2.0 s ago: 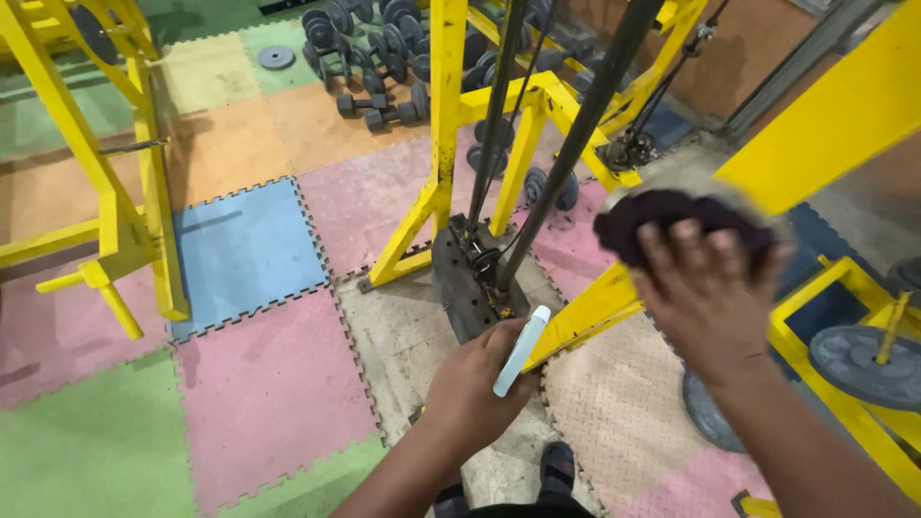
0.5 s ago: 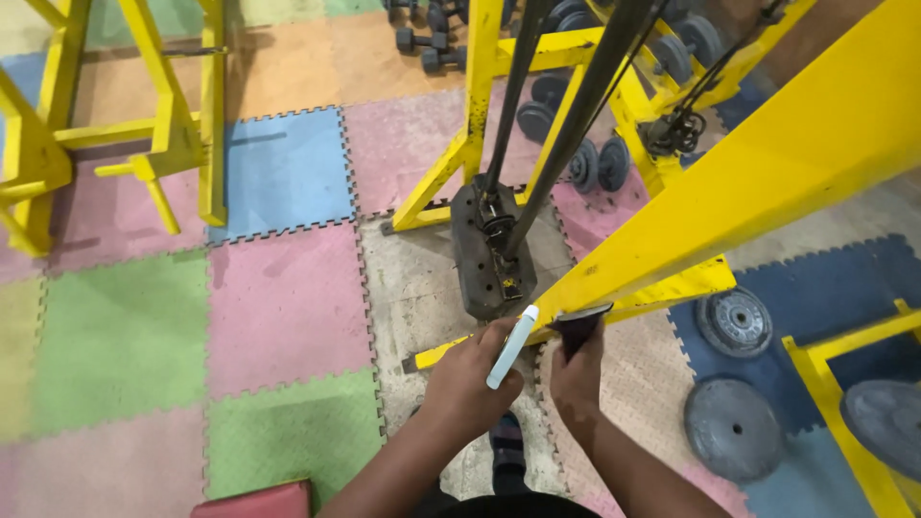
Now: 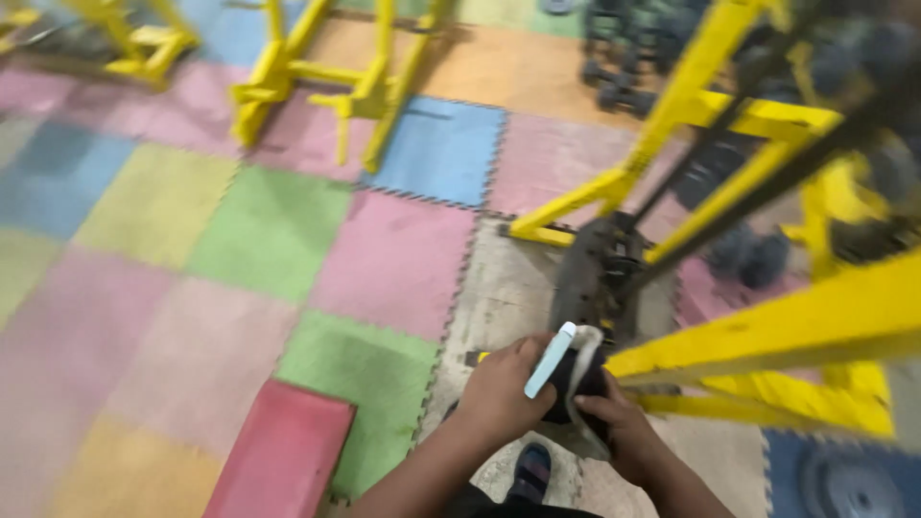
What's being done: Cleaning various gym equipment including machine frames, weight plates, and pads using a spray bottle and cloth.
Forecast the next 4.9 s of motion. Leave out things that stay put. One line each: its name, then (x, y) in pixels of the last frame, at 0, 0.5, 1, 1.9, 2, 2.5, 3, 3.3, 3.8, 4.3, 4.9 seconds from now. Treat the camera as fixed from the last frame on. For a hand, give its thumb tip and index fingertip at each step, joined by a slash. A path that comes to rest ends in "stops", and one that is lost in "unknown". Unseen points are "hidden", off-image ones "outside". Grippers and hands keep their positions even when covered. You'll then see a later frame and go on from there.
green spray bottle with light blue trigger head: (547, 364) (400, 433) outside outside outside outside outside outside outside outside outside
dark cloth with grey edge: (583, 383) (463, 402) (347, 507) outside outside outside outside outside outside outside outside
left hand: (540, 387)/(551, 343) (406, 458)/(393, 407) outside outside outside outside outside outside outside outside outside
right hand: (586, 405)/(578, 366) (500, 426)/(474, 389) (403, 477)/(388, 460) outside outside outside outside outside outside outside outside

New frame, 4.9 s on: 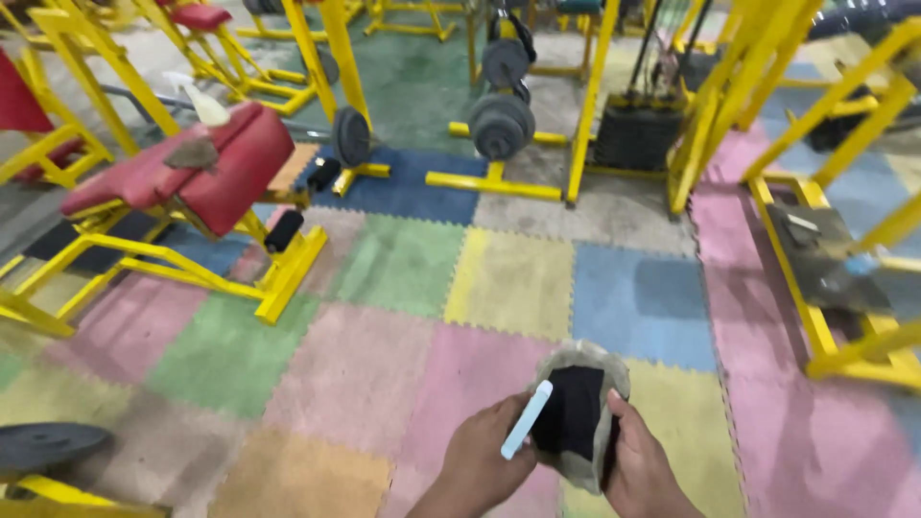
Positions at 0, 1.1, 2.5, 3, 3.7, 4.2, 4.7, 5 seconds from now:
green spray bottle with light blue trigger head: (524, 424) (464, 208) (506, 93) (499, 46) (499, 13) outside outside outside
dark cloth with grey edge: (577, 414) (495, 210) (531, 93) (534, 49) (553, 16) outside outside outside
left hand: (526, 451)/(533, 398) (461, 223)/(473, 196) (506, 101)/(510, 88) (501, 52)/(503, 38) (501, 18)/(500, 6) outside outside outside
right hand: (613, 399)/(570, 393) (518, 206)/(498, 212) (547, 82)/(529, 95) (548, 36)/(532, 48) (565, 8)/(558, 12) outside outside outside

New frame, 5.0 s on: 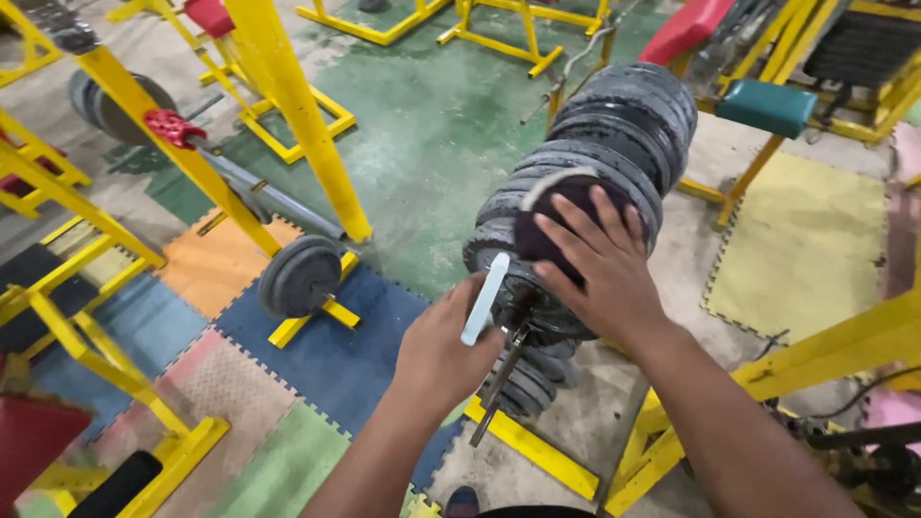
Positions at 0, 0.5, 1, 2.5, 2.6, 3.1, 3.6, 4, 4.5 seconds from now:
green spray bottle with light blue trigger head: (484, 304) (535, 236) (540, 248) (500, 243) (450, 272) (407, 321) (454, 301) (500, 289) (494, 312)
dark cloth with grey edge: (576, 223) (624, 246) (583, 175) (590, 271) (591, 263) (538, 217) (559, 223) (609, 255) (611, 254)
left hand: (498, 333)/(490, 277) (532, 269)/(538, 209) (537, 280)/(543, 231) (514, 265)/(510, 217) (476, 275)/(460, 230) (424, 328)/(423, 286) (461, 324)/(464, 280) (491, 315)/(494, 284) (492, 336)/(496, 310)
right hand: (537, 268)/(537, 219) (617, 278)/(626, 231) (560, 198)/(558, 171) (585, 316)/(567, 274) (570, 303)/(557, 266) (479, 255)/(472, 247) (537, 245)/(544, 201) (591, 284)/(611, 234) (591, 278)/(611, 229)

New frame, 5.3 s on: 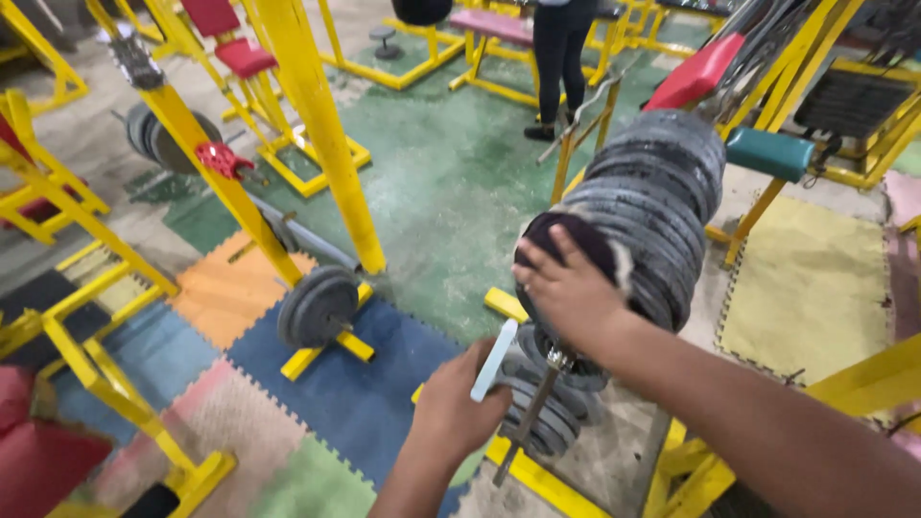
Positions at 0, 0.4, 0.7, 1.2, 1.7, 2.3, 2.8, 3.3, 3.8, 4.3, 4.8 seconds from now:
green spray bottle with light blue trigger head: (491, 367) (481, 365) (513, 345) (568, 316) (574, 301) (571, 303) (531, 241) (626, 182) (644, 170) (647, 162) (658, 154)
dark cloth with grey edge: (573, 259) (565, 257) (615, 269) (629, 293) (594, 213) (673, 323) (617, 263) (661, 298) (668, 216) (671, 325) (640, 312)
left hand: (500, 395)/(499, 346) (490, 389)/(491, 340) (524, 366)/(528, 316) (586, 332)/(579, 266) (579, 327)/(577, 265) (582, 323)/(582, 265) (569, 246)/(548, 191) (645, 183)/(636, 120) (659, 191)/(641, 135) (661, 183)/(644, 130) (667, 179)/(652, 126)
right hand: (547, 302)/(533, 278) (543, 294)/(509, 258) (585, 307)/(589, 260) (631, 297)/(636, 259) (573, 218)/(578, 194) (684, 287)/(648, 285) (598, 274)/(598, 240) (679, 287)/(674, 261) (640, 230)/(632, 213) (692, 304)/(650, 309) (609, 339)/(637, 299)

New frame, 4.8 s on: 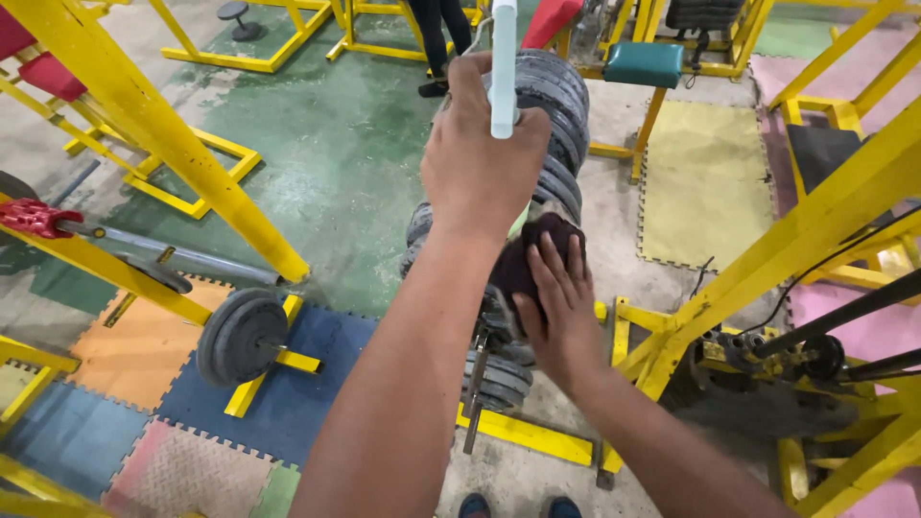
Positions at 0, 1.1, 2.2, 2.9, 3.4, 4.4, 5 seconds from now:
green spray bottle with light blue trigger head: (504, 98) (514, 92) (520, 100) (524, 123) (522, 120) (566, 106) (575, 137)
dark cloth with grey edge: (540, 263) (556, 292) (511, 229) (520, 239) (497, 209) (514, 219) (478, 203)
left hand: (520, 123)/(488, 67) (526, 118)/(493, 66) (543, 118)/(500, 90) (554, 142)/(506, 88) (459, 203)/(460, 173) (489, 201)/(478, 174) (519, 212)/(468, 183)
right hand: (517, 297)/(533, 251) (549, 336)/(506, 307) (480, 271)/(461, 257) (500, 224)/(541, 206) (478, 200)/(563, 131) (537, 131)/(591, 78) (569, 122)/(598, 49)

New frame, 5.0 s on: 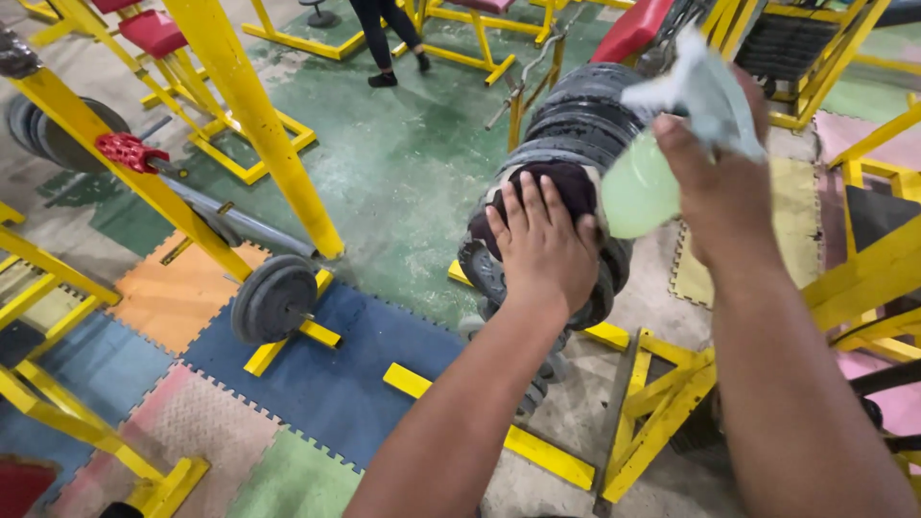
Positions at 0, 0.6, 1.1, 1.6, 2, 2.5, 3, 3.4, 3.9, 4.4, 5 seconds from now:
green spray bottle with light blue trigger head: (671, 151) (646, 299) (631, 344) (636, 356) (655, 390) (657, 417) (675, 405) (689, 402) (681, 394) (650, 399) (549, 389)
dark cloth with grey edge: (547, 204) (482, 217) (477, 274) (511, 256) (567, 313) (567, 311) (601, 304) (549, 261) (576, 265) (517, 230) (482, 292)
left hand: (588, 220)/(540, 183) (473, 210)/(494, 217) (483, 221)/(515, 217) (550, 266)/(495, 256) (560, 346)/(574, 310) (561, 338)/(584, 313) (594, 342)/(590, 324) (551, 308)/(551, 290) (629, 280)/(570, 250) (522, 217)/(503, 194) (466, 257)/(504, 263)
right hand: (667, 135)/(713, 68) (631, 281)/(655, 237) (621, 331)/(636, 288) (635, 342)/(658, 297) (637, 387)/(660, 319) (636, 401)/(637, 345) (660, 389)/(661, 337) (674, 385)/(677, 331) (677, 408)/(685, 314) (641, 398)/(657, 316) (546, 381)/(546, 316)

